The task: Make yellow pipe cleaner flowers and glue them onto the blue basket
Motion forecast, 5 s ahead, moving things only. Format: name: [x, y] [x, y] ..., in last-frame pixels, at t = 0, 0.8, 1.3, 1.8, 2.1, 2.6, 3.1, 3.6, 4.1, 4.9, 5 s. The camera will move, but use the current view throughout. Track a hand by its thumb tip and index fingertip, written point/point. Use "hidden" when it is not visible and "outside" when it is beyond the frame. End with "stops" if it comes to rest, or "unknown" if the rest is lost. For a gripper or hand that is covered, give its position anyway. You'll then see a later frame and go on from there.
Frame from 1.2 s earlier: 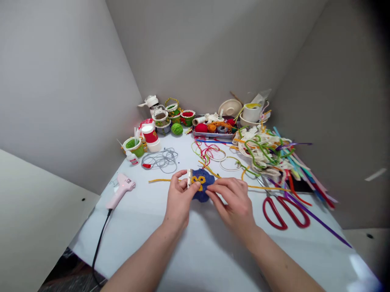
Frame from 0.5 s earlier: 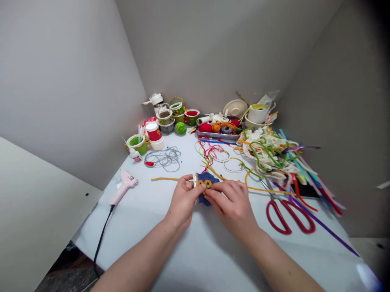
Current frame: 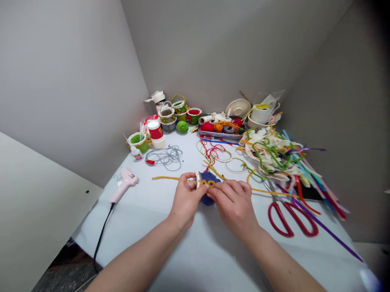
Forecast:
blue basket with white rim: [208, 187] [192, 165] [194, 152] stops
long yellow pipe cleaner: [263, 192] [263, 192] [263, 192] [263, 192] [263, 192] [263, 192] [263, 192] [263, 192] [249, 183] [263, 169] [262, 169]
left hand: [210, 185]/[196, 176] [188, 177]/[197, 170] [190, 161]/[195, 162] [175, 159]/[173, 151] [174, 162]/[176, 162] [175, 163]/[178, 164] [175, 163]/[177, 164] [177, 165]/[178, 168] [179, 167]/[181, 168] stops
right hand: [210, 193]/[209, 191] [223, 185]/[220, 182] [223, 183]/[220, 183] [222, 177]/[220, 176] [202, 160]/[201, 150] [193, 156]/[187, 149] [197, 158]/[194, 143] [235, 170]/[235, 172] [248, 176]/[247, 180] [259, 171]/[259, 169] [254, 172]/[252, 171]

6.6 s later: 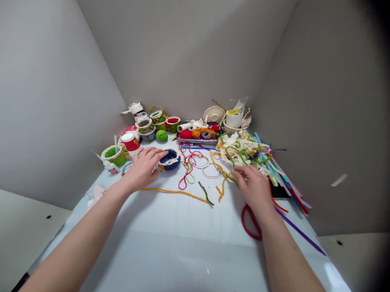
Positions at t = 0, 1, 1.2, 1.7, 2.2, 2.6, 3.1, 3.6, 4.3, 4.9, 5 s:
short yellow pipe cleaner: [223, 186] [213, 193] [204, 205] [198, 216] [197, 206] [190, 208] [190, 209] [188, 206] [188, 200] stops
left hand: [158, 169]/[169, 156] [193, 216]/[200, 205] [187, 206]/[190, 192] [184, 205]/[191, 201] [185, 210]/[190, 211] [183, 211]/[187, 215] [189, 214]/[188, 217] [185, 213]/[185, 211] [189, 211]/[187, 210] stops
right hand: [236, 173]/[234, 171] [225, 203]/[225, 207] [218, 216]/[219, 218] [205, 225]/[208, 222] [197, 210]/[193, 205] [195, 207]/[194, 211] [194, 209]/[193, 212] [190, 210]/[191, 210] [192, 205]/[195, 204] [190, 203]/[195, 200] [190, 203]/[194, 200]

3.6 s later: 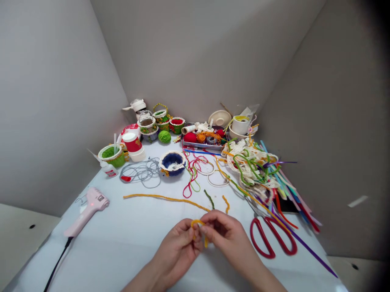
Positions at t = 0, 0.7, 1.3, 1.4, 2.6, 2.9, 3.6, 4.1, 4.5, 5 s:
short yellow pipe cleaner: [199, 223] [199, 214] [196, 212] [196, 212] [194, 214] [195, 216] [195, 221] [198, 228] [195, 220] [195, 224]
left hand: [196, 231]/[194, 227] [198, 227]/[196, 225] [197, 226]/[194, 224] [197, 227]/[193, 224] [198, 225]/[191, 226] [199, 226]/[193, 228] [200, 228]/[195, 231] [202, 236]/[200, 235] [198, 225]/[197, 226] [194, 223]/[194, 226]
right hand: [201, 227]/[201, 226] [203, 221]/[204, 218] [200, 218]/[203, 213] [200, 218]/[203, 213] [197, 219]/[202, 215] [200, 219]/[202, 217] [205, 223]/[203, 227] [206, 230]/[204, 233] [200, 218]/[202, 218] [198, 224]/[198, 222]

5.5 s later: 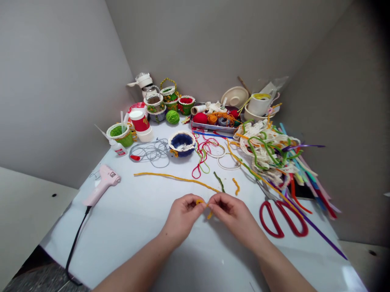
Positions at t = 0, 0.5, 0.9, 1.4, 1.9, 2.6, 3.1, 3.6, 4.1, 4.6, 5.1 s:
short yellow pipe cleaner: [205, 205] [205, 210] [207, 204] [208, 203] [208, 203] [205, 199] [203, 200] [205, 196] stops
left hand: [207, 205]/[206, 208] [206, 210]/[206, 214] [204, 202]/[204, 204] [208, 204]/[207, 205] [207, 201]/[205, 204] [204, 198]/[202, 205] [205, 201]/[203, 207] [205, 200]/[202, 201] [206, 199]/[201, 201] [207, 201]/[205, 203] [206, 202]/[204, 205]
right hand: [210, 205]/[210, 209] [209, 209]/[210, 213] [211, 205]/[211, 209] [211, 205]/[212, 209] [210, 203]/[211, 207] [210, 203]/[209, 202] [206, 200]/[207, 202] [210, 196]/[211, 196] [209, 196]/[210, 197] [209, 195]/[211, 196] [208, 196]/[211, 199]

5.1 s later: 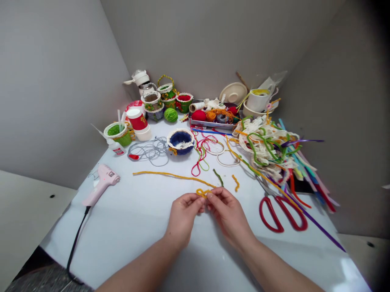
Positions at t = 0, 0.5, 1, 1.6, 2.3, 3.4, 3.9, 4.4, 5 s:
short yellow pipe cleaner: [204, 193] [204, 194] [208, 201] [209, 201] [210, 200] [213, 196] [211, 200] stops
left hand: [205, 199]/[204, 202] [204, 199]/[204, 205] [204, 207]/[207, 213] [203, 207]/[206, 213] [202, 203]/[205, 209] [202, 202]/[204, 198] [207, 204]/[207, 208] [207, 207]/[206, 201] [207, 204]/[206, 208]
right hand: [207, 193]/[210, 197] [208, 194]/[208, 192] [209, 201]/[212, 208] [210, 200]/[212, 207] [209, 205]/[207, 204] [210, 201]/[211, 201] [209, 204]/[209, 203] [210, 202]/[210, 202] [208, 206]/[209, 205]

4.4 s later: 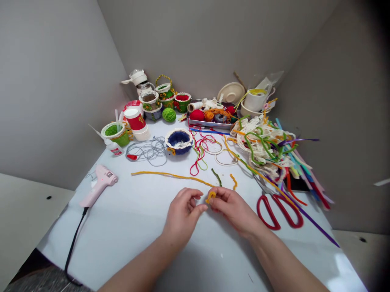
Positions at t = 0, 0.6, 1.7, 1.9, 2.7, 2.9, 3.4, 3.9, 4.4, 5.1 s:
short yellow pipe cleaner: [211, 196] [209, 198] [208, 198] [209, 200] [209, 200] [209, 201] [204, 194] [205, 201] [204, 204] [204, 197]
left hand: [205, 206]/[205, 200] [205, 203]/[204, 207] [203, 205]/[208, 205] [206, 205]/[208, 208] [208, 204]/[209, 210] [208, 206]/[209, 211] [205, 198]/[206, 203] [205, 197]/[203, 199] [203, 198]/[202, 205] [200, 194]/[200, 199]
right hand: [208, 201]/[208, 201] [206, 205]/[207, 204] [206, 202]/[206, 203] [207, 204]/[208, 206] [211, 204]/[211, 197] [210, 205]/[211, 198] [210, 202]/[212, 191] [209, 198]/[209, 198] [208, 202]/[206, 201] [208, 195]/[207, 195]

